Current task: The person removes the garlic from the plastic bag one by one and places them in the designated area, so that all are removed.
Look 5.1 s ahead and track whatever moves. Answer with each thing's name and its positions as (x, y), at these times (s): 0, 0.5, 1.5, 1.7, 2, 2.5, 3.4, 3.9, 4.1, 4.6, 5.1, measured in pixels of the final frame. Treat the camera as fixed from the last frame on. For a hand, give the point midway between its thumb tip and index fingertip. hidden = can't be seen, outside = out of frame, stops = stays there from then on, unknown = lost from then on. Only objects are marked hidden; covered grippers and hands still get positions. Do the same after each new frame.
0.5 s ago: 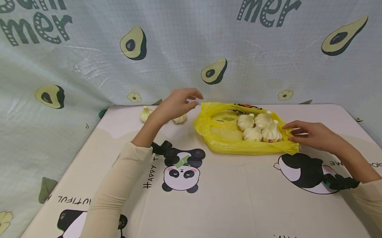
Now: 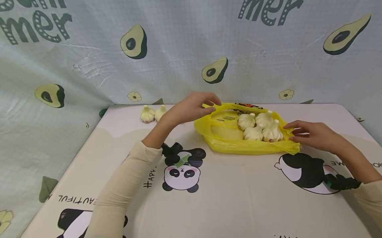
white garlic bulb: (253, 134) (253, 134) (253, 134) (253, 134) (252, 135) (251, 135) (246, 134) (237, 127) (231, 127) (220, 124) (209, 127)
left hand: (215, 109) (238, 121) (262, 130) (261, 133) (260, 136) (259, 136) (253, 135) (243, 125) (236, 123) (226, 121) (215, 121)

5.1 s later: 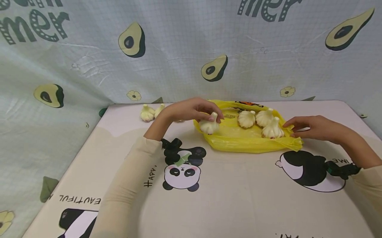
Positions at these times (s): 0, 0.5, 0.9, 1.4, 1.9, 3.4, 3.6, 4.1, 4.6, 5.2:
white garlic bulb: (209, 125) (198, 129) (186, 138) (179, 139) (175, 140) (155, 139) (153, 138) (144, 134) (141, 131) (139, 127)
left hand: (216, 119) (203, 124) (190, 133) (182, 134) (177, 135) (156, 133) (153, 132) (144, 127) (141, 125) (137, 120)

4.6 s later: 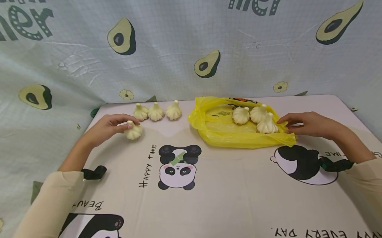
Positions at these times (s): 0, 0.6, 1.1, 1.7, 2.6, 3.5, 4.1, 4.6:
left hand: (133, 125) (129, 120) (129, 122) (129, 118) (130, 114) (146, 112) (164, 114) (175, 112)

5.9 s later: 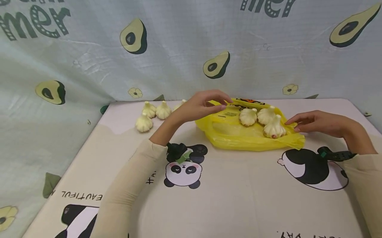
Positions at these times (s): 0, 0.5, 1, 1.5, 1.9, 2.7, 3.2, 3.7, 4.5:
white garlic bulb: (248, 117) (248, 117) (248, 117) (246, 118) (244, 117) (221, 123) (205, 126) (196, 124) (184, 123)
left hand: (225, 106) (243, 108) (250, 109) (252, 113) (250, 113) (226, 119) (210, 121) (198, 119) (186, 116)

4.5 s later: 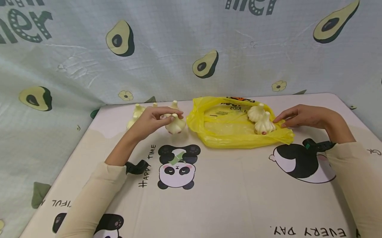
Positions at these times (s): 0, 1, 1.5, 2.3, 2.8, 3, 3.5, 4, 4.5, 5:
white garlic bulb: (175, 124) (160, 125) (156, 125) (154, 127) (153, 127) (154, 128) (155, 126) (155, 125) (153, 125) (151, 125)
left hand: (176, 117) (158, 118) (156, 118) (154, 119) (153, 119) (153, 119) (155, 118) (154, 119) stops

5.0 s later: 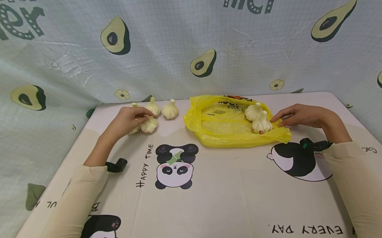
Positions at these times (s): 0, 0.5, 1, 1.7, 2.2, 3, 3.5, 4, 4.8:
left hand: (148, 118) (151, 115) (175, 109) (212, 113) (231, 112) (253, 104) stops
right hand: (271, 124) (274, 120) (274, 115) (275, 113) (275, 112) (274, 112) (272, 111) stops

